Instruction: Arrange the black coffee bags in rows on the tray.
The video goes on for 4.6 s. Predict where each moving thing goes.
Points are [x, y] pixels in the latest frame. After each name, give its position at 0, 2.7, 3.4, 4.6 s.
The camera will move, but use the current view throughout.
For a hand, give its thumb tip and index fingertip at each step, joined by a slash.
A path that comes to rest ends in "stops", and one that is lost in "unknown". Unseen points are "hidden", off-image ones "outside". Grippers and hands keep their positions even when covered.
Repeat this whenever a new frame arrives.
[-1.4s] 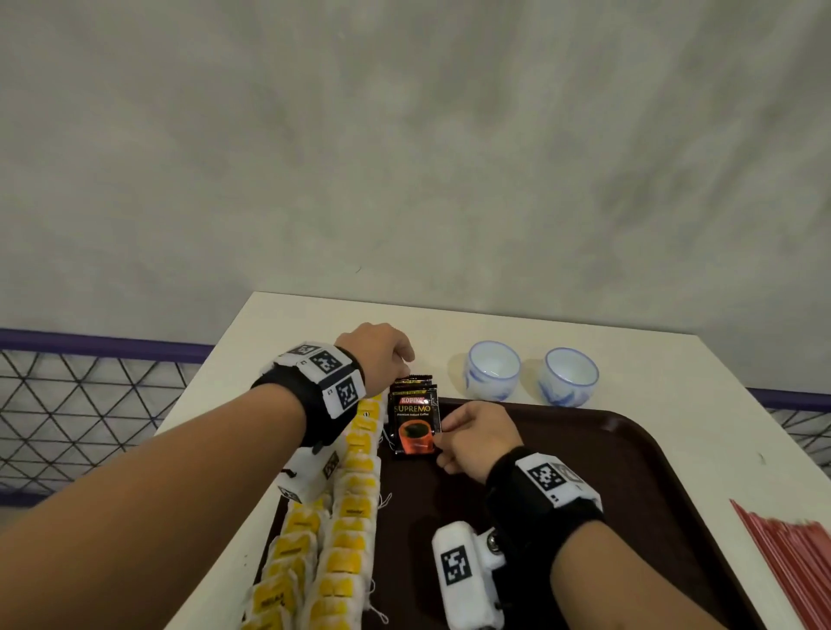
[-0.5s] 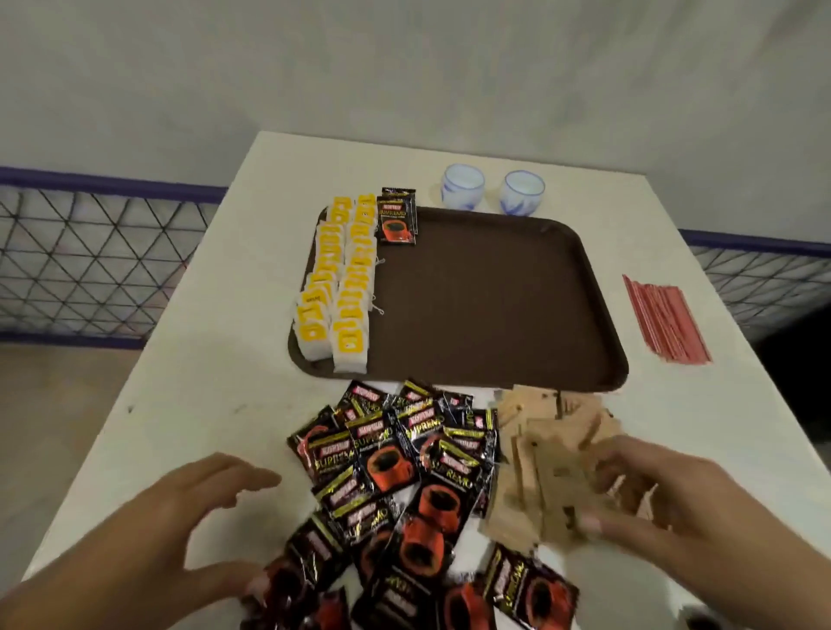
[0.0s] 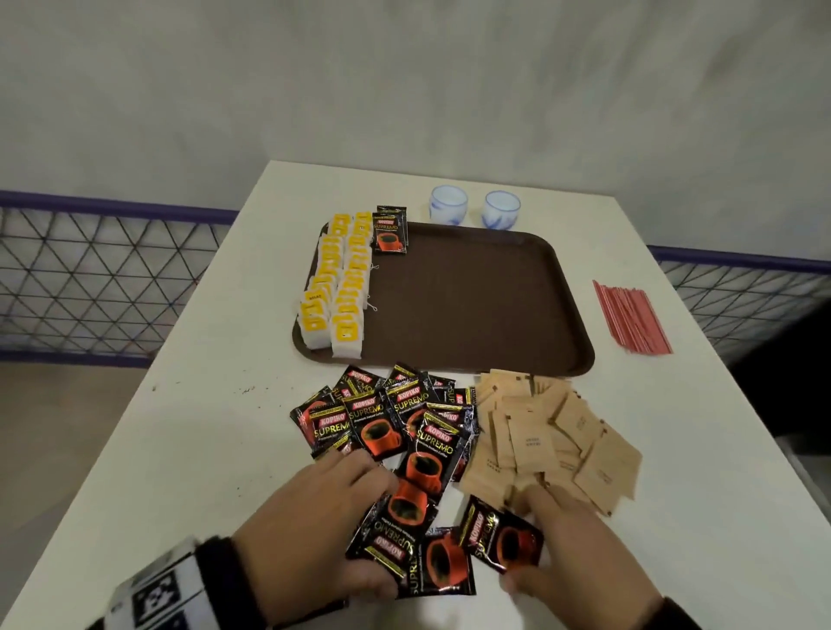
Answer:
black coffee bag: [501, 538] hidden [408, 225] [383, 230]
black coffee bag: [396, 523] hidden [395, 238] hidden

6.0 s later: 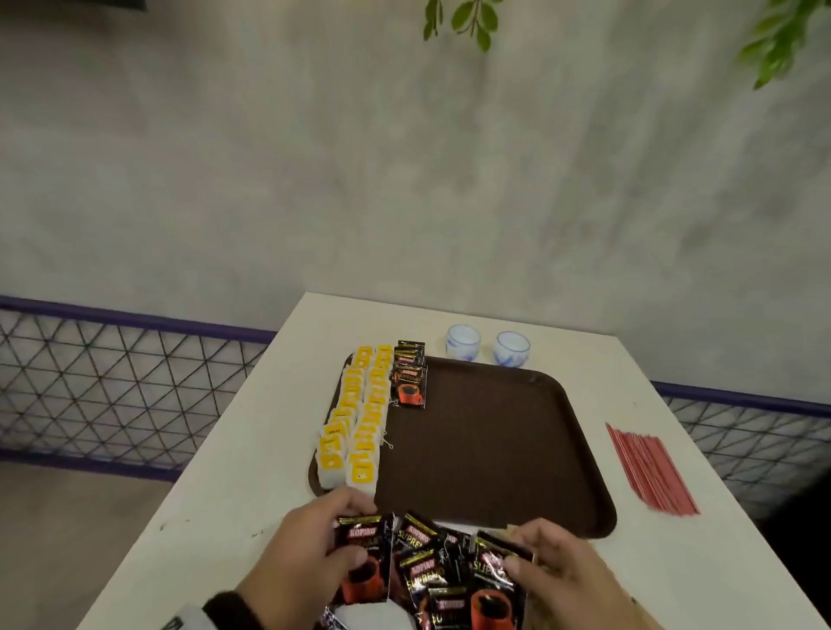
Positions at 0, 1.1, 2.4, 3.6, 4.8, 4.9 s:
black coffee bag: [496, 585] [408, 400] hidden hidden hidden hidden
black coffee bag: [362, 559] [337, 475] [402, 409] [408, 405] stops
left hand: [359, 558]/[381, 526] [357, 519]/[345, 493] [348, 511]/[334, 506] [326, 483]/[331, 496] [329, 519]/[324, 500] [325, 526]/[323, 494]
right hand: [497, 576]/[503, 562] [420, 385]/[428, 374] [404, 408]/[409, 366] [408, 408]/[415, 371] [411, 391]/[428, 352] [414, 387]/[435, 346]

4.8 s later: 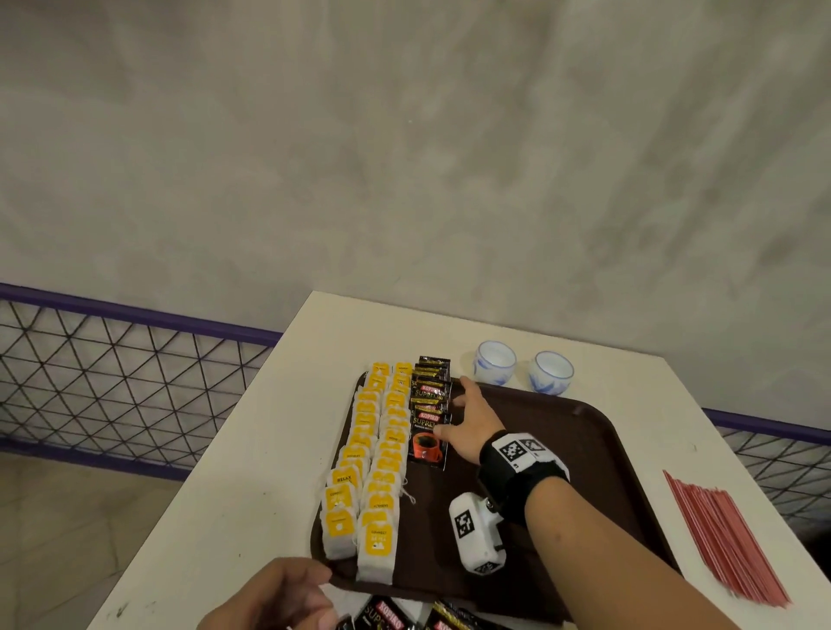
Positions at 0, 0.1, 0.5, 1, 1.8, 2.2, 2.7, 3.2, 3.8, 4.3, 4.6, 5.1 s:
black coffee bag: hidden hidden outside outside [484, 509] [431, 457] [434, 463] [434, 463] hidden hidden hidden hidden
black coffee bag: hidden hidden outside outside [412, 614] [389, 572] [415, 554] [480, 554] [433, 469] [428, 475] [437, 493] hidden
black coffee bag: hidden hidden hidden hidden [372, 519] [353, 495] [376, 484] [369, 506] outside outside [404, 613] [438, 474]
left hand: [337, 629]/[331, 596] outside/[331, 608] outside outside [368, 557]/[375, 504] [349, 533]/[356, 491] [375, 518]/[378, 477] [362, 512]/[369, 497] outside/[376, 621] outside/[379, 581] [377, 598]/[392, 540] outside
right hand: [438, 430]/[458, 379] [443, 428]/[468, 374] outside outside [498, 499]/[499, 494] [447, 445]/[455, 442] [446, 443]/[445, 445] [480, 542]/[479, 535] [440, 469]/[449, 468] [450, 473]/[457, 467] [432, 594]/[425, 593] [463, 502]/[462, 497]

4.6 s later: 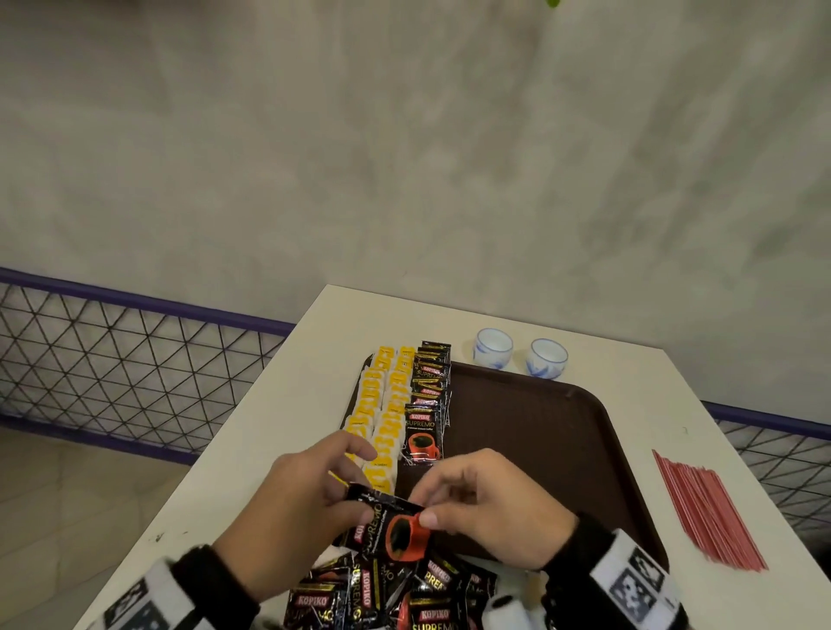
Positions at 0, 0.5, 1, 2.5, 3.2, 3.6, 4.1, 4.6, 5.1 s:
black coffee bag: [390, 526] [432, 437] [420, 450] hidden hidden hidden hidden hidden hidden
black coffee bag: hidden outside outside [420, 464] [418, 490] [418, 490] hidden hidden hidden
small stack of black coffee bags: hidden hidden hidden outside outside [408, 626] [443, 490] [417, 487] [417, 516]
black coffee bag: hidden hidden hidden [489, 625] hidden hidden hidden hidden outside
left hand: [369, 518]/[381, 467] [290, 606]/[294, 539] [300, 617]/[299, 578] outside/[291, 626] [370, 573]/[361, 576] outside/[379, 598] outside outside outside
right hand: [415, 516]/[408, 511] [454, 464]/[453, 458] [447, 451]/[456, 453] [444, 450]/[444, 441] outside/[364, 599] [423, 621]/[420, 612] [459, 491]/[463, 483] [438, 471]/[450, 463] outside/[482, 577]

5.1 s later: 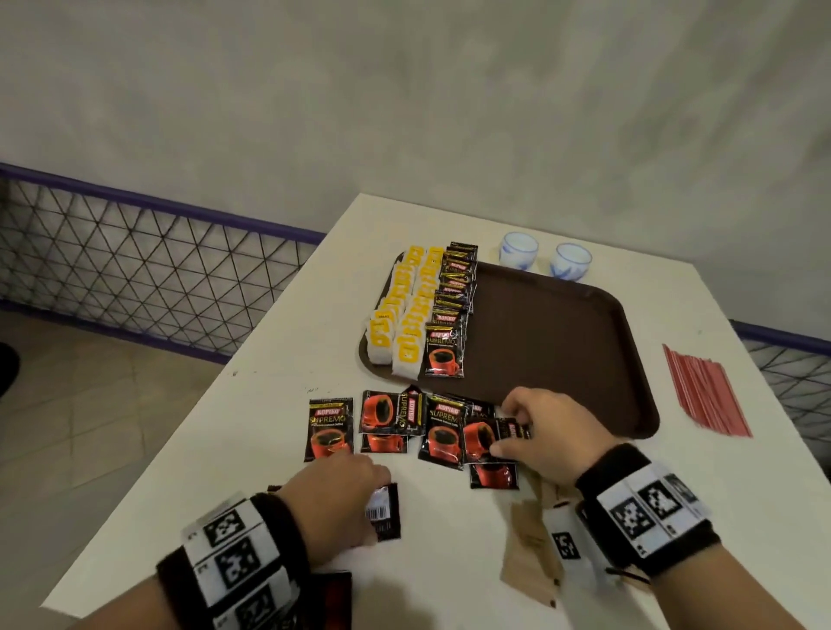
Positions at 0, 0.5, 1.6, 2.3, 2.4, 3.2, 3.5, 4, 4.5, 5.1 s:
black coffee bag: [493, 439] [498, 419] [448, 348] [450, 361] [447, 361] [450, 350] [448, 349] [442, 353] hidden hidden
black coffee bag: [378, 512] [394, 433] [345, 403] [349, 408] [347, 408] [346, 409] [343, 411] [364, 382] [421, 372] [438, 355]
left hand: [380, 522]/[386, 495] [369, 435]/[425, 437] [367, 410]/[376, 396] [360, 417]/[375, 403] [360, 417]/[375, 402] [362, 418]/[373, 402] [362, 418]/[371, 404] [378, 411]/[368, 340] [430, 403]/[413, 325] [279, 513]/[298, 427]
right hand: [487, 443]/[495, 408] [499, 430]/[503, 423] [463, 340]/[458, 317] [475, 347]/[466, 332] [470, 348]/[460, 333] [473, 344]/[470, 329] [475, 345]/[467, 329] [466, 343]/[458, 314] [435, 369]/[436, 354] [455, 365]/[457, 350]

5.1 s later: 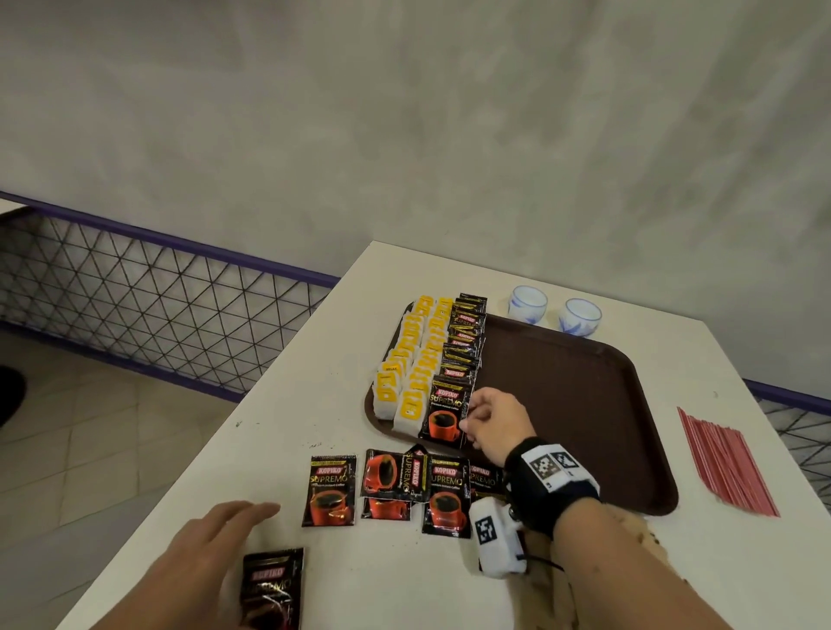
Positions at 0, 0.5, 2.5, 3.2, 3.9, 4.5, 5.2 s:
black coffee bag: [271, 588] [286, 583] [396, 368] [401, 377] [500, 347] [501, 329] [496, 339]
black coffee bag: hidden hidden [493, 322] [494, 320] [497, 301] stops
left hand: [271, 588]/[298, 494] [316, 621]/[322, 526] [371, 383]/[387, 360] [375, 385]/[397, 362] [424, 379]/[423, 348] [389, 441]/[376, 438] [381, 433]/[366, 441]
right hand: [462, 424]/[465, 410] [465, 481]/[470, 455] [524, 319]/[528, 306] [508, 329]/[518, 324] [506, 356]/[505, 345] [510, 334]/[515, 327] [511, 331]/[516, 325]

